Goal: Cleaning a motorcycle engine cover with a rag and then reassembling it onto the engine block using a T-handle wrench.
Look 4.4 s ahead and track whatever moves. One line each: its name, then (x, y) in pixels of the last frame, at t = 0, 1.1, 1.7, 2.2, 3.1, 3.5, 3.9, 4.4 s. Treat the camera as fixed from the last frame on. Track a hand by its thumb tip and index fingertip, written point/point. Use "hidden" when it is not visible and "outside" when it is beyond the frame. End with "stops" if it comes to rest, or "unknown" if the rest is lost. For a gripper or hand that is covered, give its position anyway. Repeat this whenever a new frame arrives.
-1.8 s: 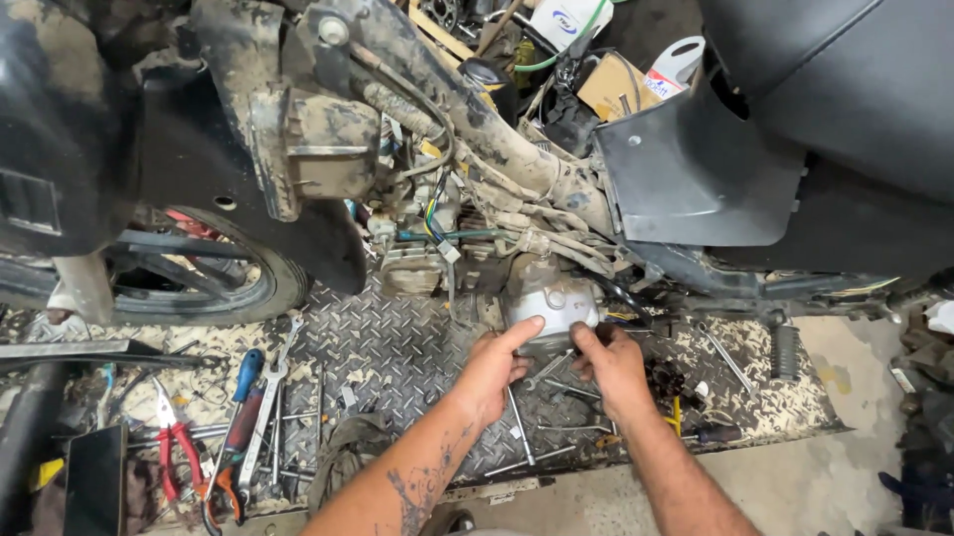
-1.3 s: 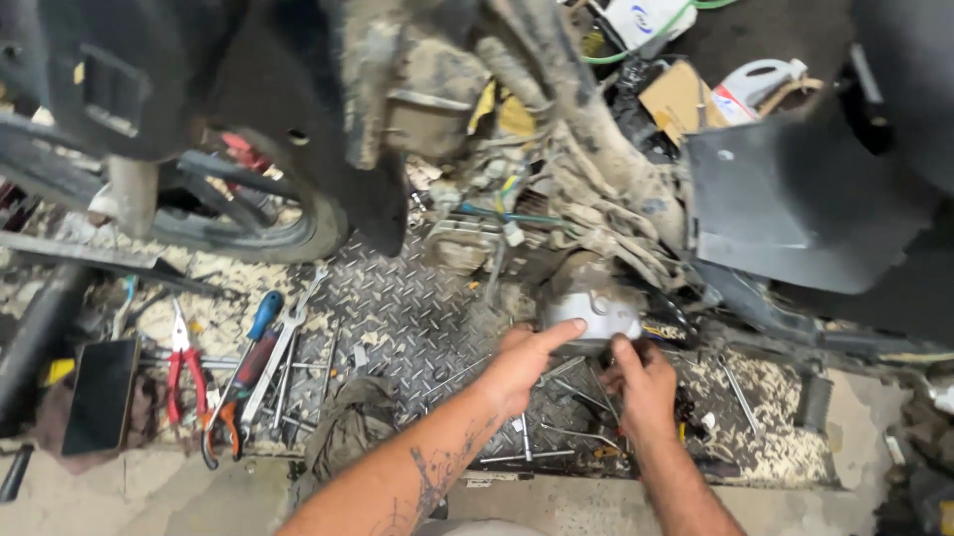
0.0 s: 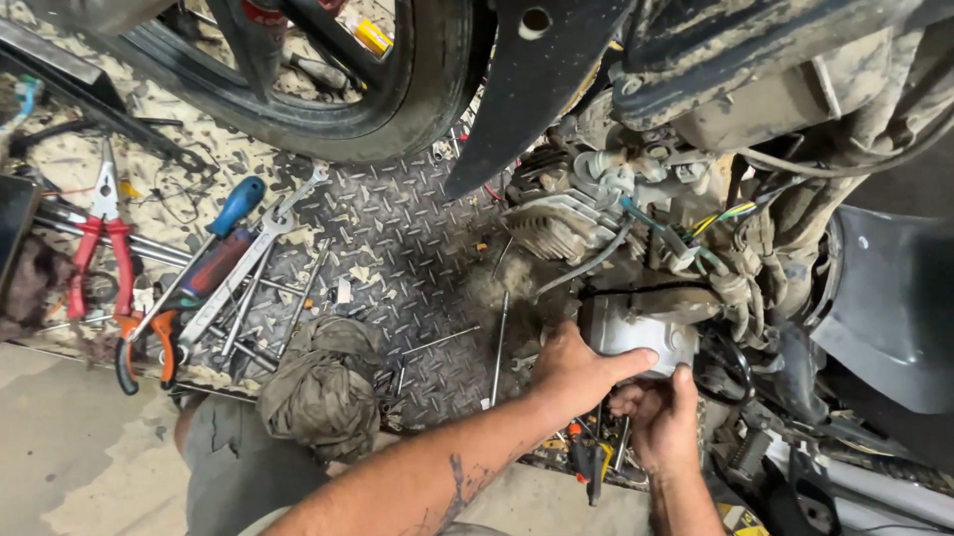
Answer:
dirty grey rag: (324, 387) (324, 387) (324, 387) (324, 387) (344, 394) (405, 461) (300, 495) (298, 328)
left hand: (652, 357)/(583, 339) (644, 347)/(574, 328) (624, 372)/(573, 352) (597, 381)/(549, 347) (334, 409)/(343, 395) (420, 529)/(413, 445) (296, 470)/(302, 453) (292, 391)/(312, 331)
right hand: (685, 370)/(634, 354) (681, 370)/(634, 348) (681, 368)/(660, 363) (570, 489)/(591, 476) (558, 441)/(582, 424) (406, 480)/(404, 447) (405, 474)/(390, 448) (404, 402)/(413, 401)

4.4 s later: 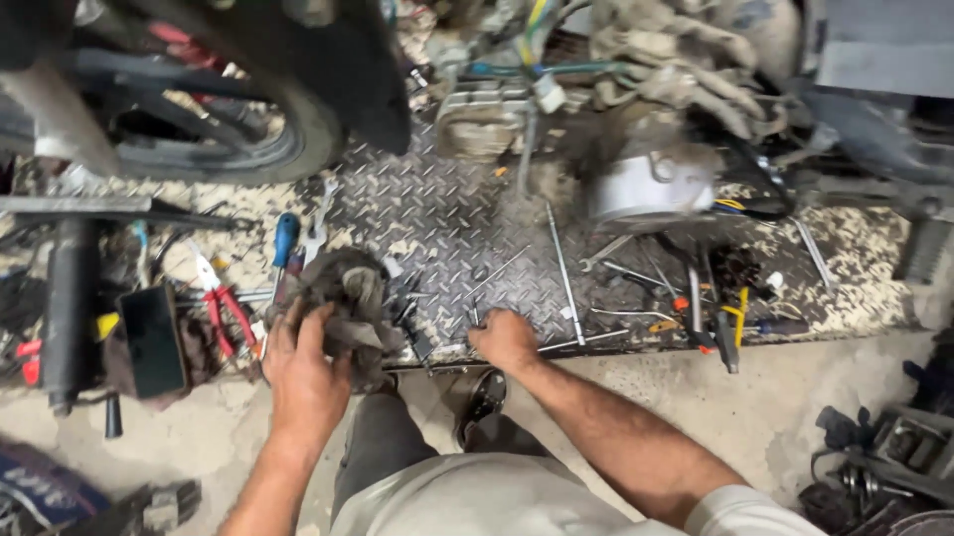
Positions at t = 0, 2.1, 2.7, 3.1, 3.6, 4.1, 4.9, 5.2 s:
steel bolt: (475, 314) (584, 239) (605, 241) hidden hidden hidden hidden hidden
left hand: (343, 356)/(330, 309) (375, 429)/(354, 403) (398, 437)/(383, 403) (409, 426)/(402, 394) (413, 412)/(407, 391) (456, 328)/(463, 323) (453, 334)/(455, 337) (448, 340)/(455, 340)
right hand: (467, 336)/(481, 332) (586, 257)/(589, 232) (603, 263)/(607, 244) (583, 235)/(589, 228) (456, 355)/(480, 358) (500, 350)/(502, 344) (722, 216)/(726, 201) (725, 210)/(736, 194)

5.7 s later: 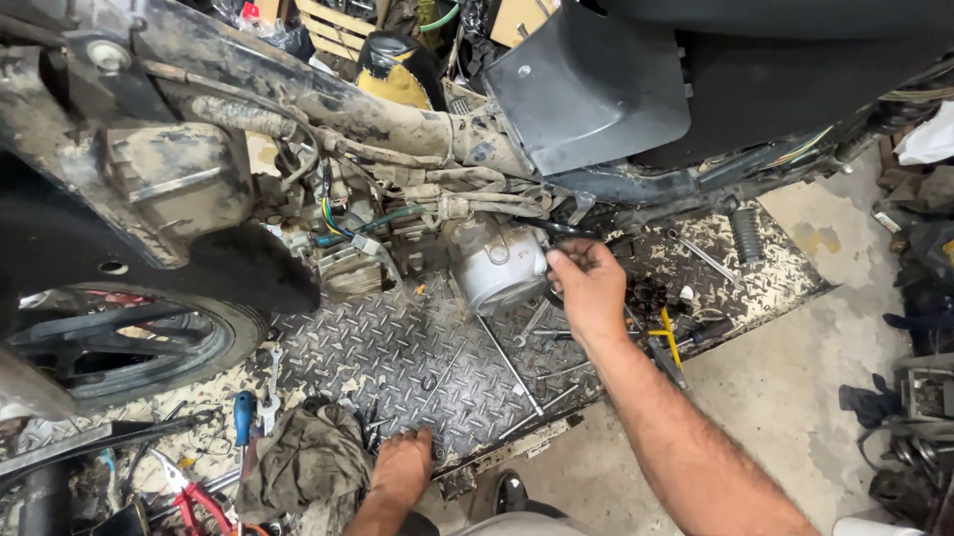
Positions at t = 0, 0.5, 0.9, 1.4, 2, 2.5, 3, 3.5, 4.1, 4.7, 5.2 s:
T-handle wrench: (510, 365) (510, 365) (510, 365) (510, 365) (510, 365) (510, 365) (510, 365) (510, 365) (510, 365) (495, 350) (501, 419)
steel bolt: hidden hidden (487, 348) (502, 263) (477, 233) (476, 227) hidden hidden hidden hidden hidden
steel bolt: hidden hidden (479, 346) (456, 293) (447, 283) (457, 280) (467, 276) (467, 276) (460, 264) hidden hidden
left hand: (420, 466)/(425, 440) (433, 430)/(437, 418) (485, 350)/(479, 329) (456, 301)/(451, 279) (456, 291)/(443, 278) (462, 289)/(456, 277) (473, 291)/(472, 279) (472, 292)/(472, 284) (465, 269)/(454, 270) (426, 505)/(419, 491) (516, 485)/(518, 488)
right hand: (551, 261)/(557, 248) (575, 266)/(571, 297) (488, 372)/(487, 333) (506, 278)/(515, 241) (484, 246)/(496, 226) (489, 234)/(502, 215) (471, 238)/(492, 229) (600, 515)/(604, 512) (547, 418)/(554, 414) (516, 399)/(534, 395) (562, 516)/(561, 519)

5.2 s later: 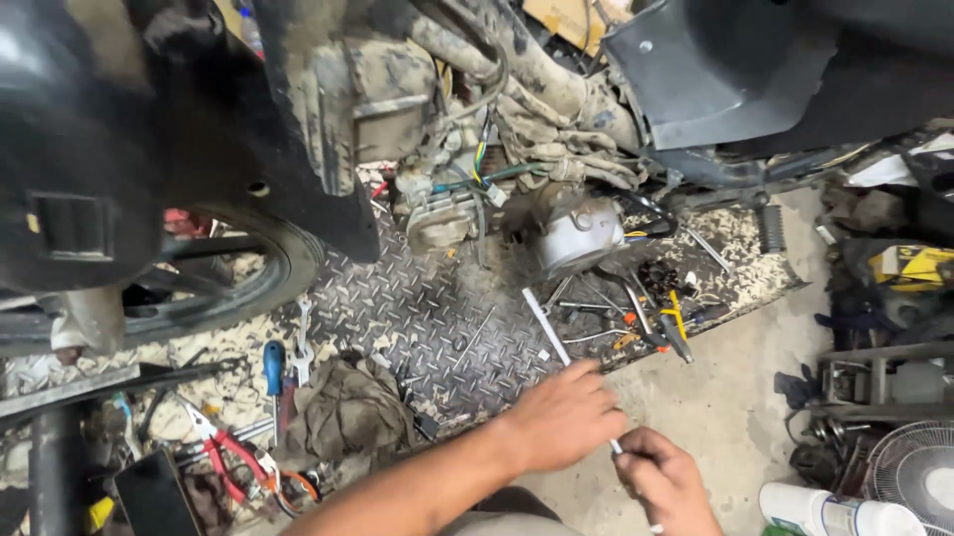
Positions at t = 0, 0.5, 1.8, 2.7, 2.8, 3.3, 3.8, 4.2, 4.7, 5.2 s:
T-handle wrench: (574, 372) (595, 340) (593, 327) (591, 328) (591, 334) (591, 328) (598, 332) (590, 321) stops
left hand: (607, 428)/(607, 431) (611, 387)/(587, 398) (604, 352)/(596, 359) (584, 325)/(571, 343) (586, 324)/(573, 348) (591, 315)/(571, 336) (593, 300)/(591, 313) (577, 293)/(577, 313) (565, 293)/(563, 313) (563, 293)/(557, 312)
right hand: (622, 460)/(620, 463) (629, 437)/(629, 419) (646, 423)/(600, 462) (684, 444)/(738, 400) (622, 474)/(619, 429) (659, 453)/(699, 381) (579, 484)/(575, 431) (650, 437)/(628, 425) (610, 452)/(653, 390) (606, 435)/(658, 379)

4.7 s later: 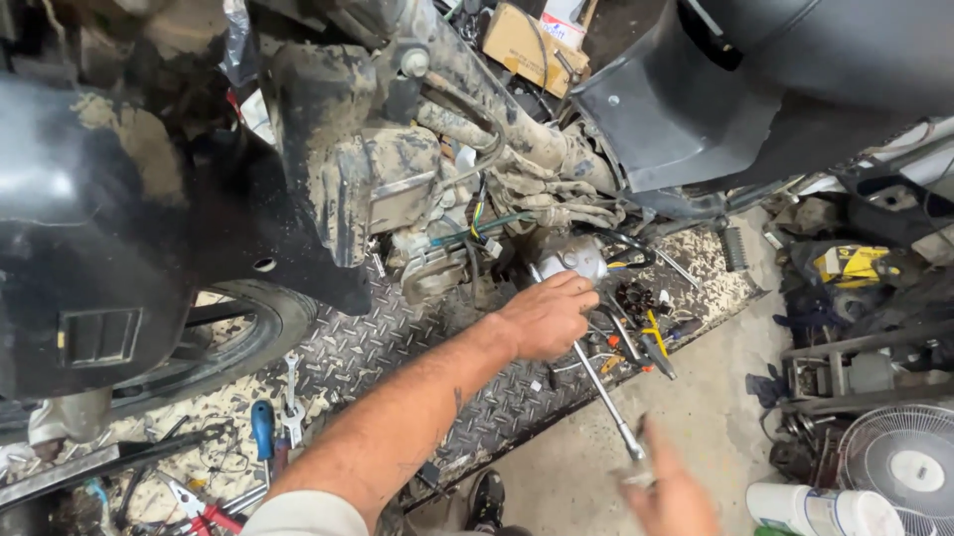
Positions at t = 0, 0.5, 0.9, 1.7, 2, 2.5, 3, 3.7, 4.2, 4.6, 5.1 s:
T-handle wrench: (584, 359) (582, 361) (578, 357) (664, 355) (661, 344) (655, 348) (656, 342) (655, 342) (662, 342) (656, 339) (664, 346)
left hand: (561, 332)/(561, 352) (559, 332)/(555, 351) (562, 331)/(560, 339) (674, 357)/(664, 362) (669, 348)/(659, 350) (697, 400)/(681, 390) (687, 369)/(671, 374) (670, 357)/(658, 363) (678, 352)/(657, 359) (664, 343)/(652, 350) (656, 330)/(647, 341)
right hand: (617, 483)/(650, 416) (612, 467)/(656, 408) (601, 430)/(600, 453) (690, 429)/(691, 429) (688, 406)/(690, 408) (695, 391)/(651, 411) (675, 432)/(682, 387) (705, 423)/(698, 441) (722, 443)/(746, 385) (664, 441)/(654, 428) (678, 465)/(663, 456)

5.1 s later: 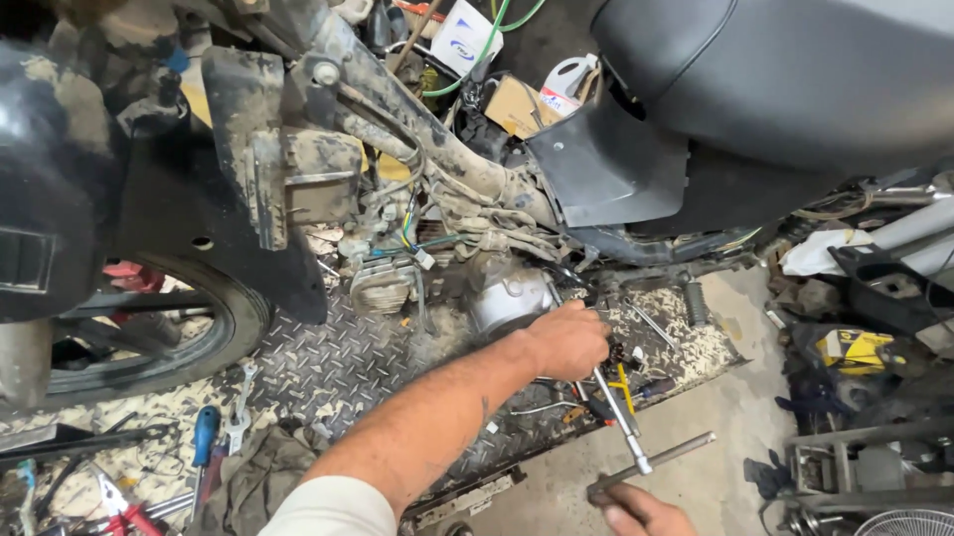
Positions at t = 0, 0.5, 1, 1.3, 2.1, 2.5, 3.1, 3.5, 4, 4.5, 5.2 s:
T-handle wrench: (599, 377) (592, 377) (606, 388) (575, 374) (558, 358) (564, 363) (567, 361) (565, 359) (560, 355) (560, 357) (552, 359)
left hand: (590, 358)/(583, 369) (588, 364)/(577, 370) (602, 376)/(593, 386) (567, 352)/(559, 360) (596, 412)/(569, 412) (587, 398)/(564, 402) (586, 381)/(554, 395) (572, 369)/(552, 386) (562, 347)/(540, 372) (556, 346)/(543, 364) (547, 338)/(533, 357)
right hand: (603, 503)/(592, 495) (590, 452)/(617, 410) (628, 465)/(631, 442) (603, 452)/(598, 414) (613, 426)/(591, 429) (605, 463)/(618, 427) (567, 444)/(583, 465) (639, 496)/(654, 426) (654, 466)/(682, 397) (655, 453)/(628, 481) (613, 518)/(606, 492)

